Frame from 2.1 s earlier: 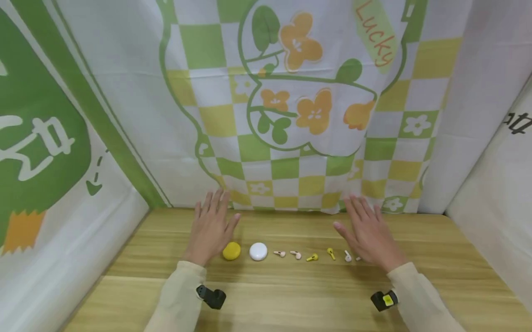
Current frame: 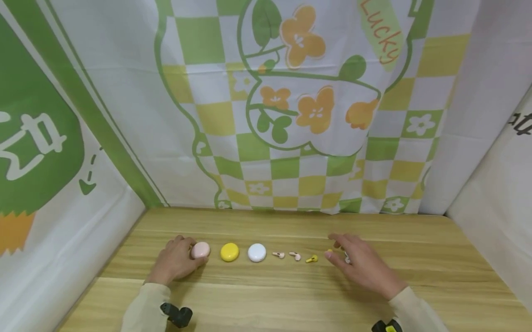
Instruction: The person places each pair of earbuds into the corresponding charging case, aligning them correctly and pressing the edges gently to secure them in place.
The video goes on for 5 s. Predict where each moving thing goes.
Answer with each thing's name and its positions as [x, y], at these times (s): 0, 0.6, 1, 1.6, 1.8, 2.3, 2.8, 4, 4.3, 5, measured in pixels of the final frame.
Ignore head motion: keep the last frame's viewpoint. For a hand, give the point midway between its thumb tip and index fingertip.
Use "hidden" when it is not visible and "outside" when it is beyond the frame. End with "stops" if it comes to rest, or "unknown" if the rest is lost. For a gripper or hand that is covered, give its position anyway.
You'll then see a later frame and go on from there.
pink round charging case: [200, 250] [211, 242] [239, 235] [276, 235] [281, 236] [288, 236] [291, 239] [297, 243] stops
left hand: [196, 250] [206, 241] [233, 237] [270, 239] [274, 238] [281, 237] stops
right hand: [318, 243] [309, 248] [303, 245] [294, 238] [293, 238] [294, 238] [288, 242] [292, 243] stops

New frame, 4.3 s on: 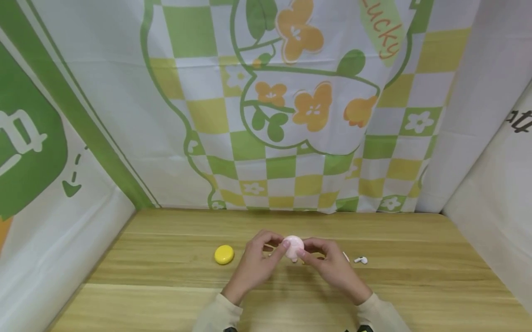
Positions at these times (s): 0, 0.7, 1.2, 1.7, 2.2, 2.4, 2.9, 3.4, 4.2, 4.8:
pink round charging case: [293, 246] [292, 247] [290, 248] [296, 240] [306, 234] [309, 232] [310, 232] [308, 233] [307, 235] [304, 235]
pink earbud: [277, 257] [277, 257] [277, 257] [277, 257] [277, 257] [277, 257] [277, 255] [278, 256] [280, 246] [278, 234]
left hand: [281, 241] [280, 237] [277, 239] [270, 234] [267, 239] [268, 243] [270, 251] [271, 253] [275, 246] [273, 234]
right hand: [288, 247] [286, 248] [285, 250] [293, 243] [300, 237] [304, 236] [306, 236] [304, 236] [303, 237] [301, 239]

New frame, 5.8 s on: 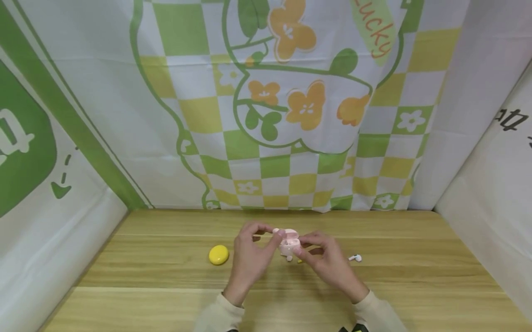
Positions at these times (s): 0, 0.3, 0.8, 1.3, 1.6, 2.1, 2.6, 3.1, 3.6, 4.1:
pink earbud: [276, 231] [277, 232] [277, 233] [278, 235] [279, 236] [280, 235] [282, 234] [285, 233] stops

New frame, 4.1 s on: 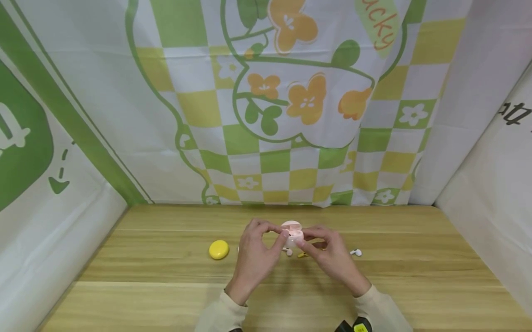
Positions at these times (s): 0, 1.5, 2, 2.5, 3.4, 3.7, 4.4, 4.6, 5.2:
pink round charging case: [293, 234] [303, 226] [308, 222] [321, 217] [321, 217] [320, 217] [320, 218] [320, 218] [310, 223]
pink earbud: [287, 231] [298, 223] [303, 220] [316, 213] [317, 213] [316, 214] [316, 214] [316, 214] [305, 220]
pink earbud: [288, 252] [288, 252] [288, 252] [290, 252] [290, 252] [290, 252] [290, 250] [288, 246] [278, 227]
left hand: [279, 232] [276, 242] [279, 245] [283, 247] [282, 250] [282, 250] [280, 248] [281, 243] [273, 227]
right hand: [288, 236] [299, 228] [304, 225] [315, 219] [316, 219] [315, 219] [315, 219] [315, 219] [305, 226]

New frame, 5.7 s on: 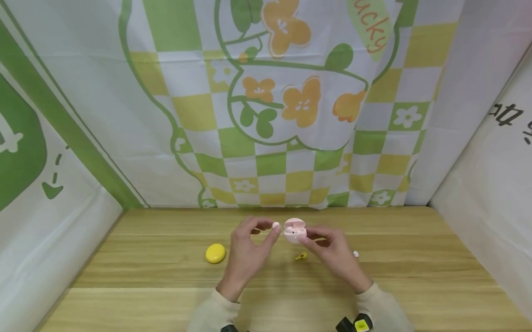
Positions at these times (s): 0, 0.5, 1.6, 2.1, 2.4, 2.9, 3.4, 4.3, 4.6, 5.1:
pink earbud: [276, 225] [279, 225] [286, 231] [285, 232] [285, 232] [288, 233] [291, 234] [295, 230] [295, 230] [291, 234]
left hand: [272, 226] [275, 226] [281, 232] [280, 233] [280, 233] [282, 233] [284, 231] [267, 223] [265, 222] [268, 227]
right hand: [291, 234] [283, 239] [280, 240] [280, 240] [280, 239] [281, 239] [282, 237] [287, 234] [287, 235] [283, 238]

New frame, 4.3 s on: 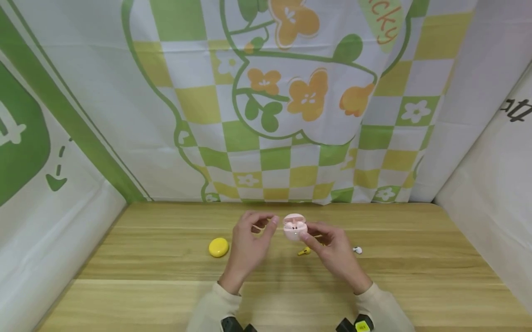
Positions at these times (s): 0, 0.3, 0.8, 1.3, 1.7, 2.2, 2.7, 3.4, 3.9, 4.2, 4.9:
pink round charging case: [295, 228] [295, 228] [290, 232] [290, 234] [290, 234] [293, 234] [295, 230] [290, 236] [270, 230] [227, 227] [184, 235]
left hand: [270, 217] [269, 217] [272, 222] [273, 225] [274, 226] [278, 227] [285, 230] [285, 235] [264, 229] [223, 226] [181, 234]
right hand: [291, 229] [291, 230] [287, 233] [285, 235] [285, 234] [287, 232] [290, 230] [286, 235] [298, 227] [303, 226] [312, 232]

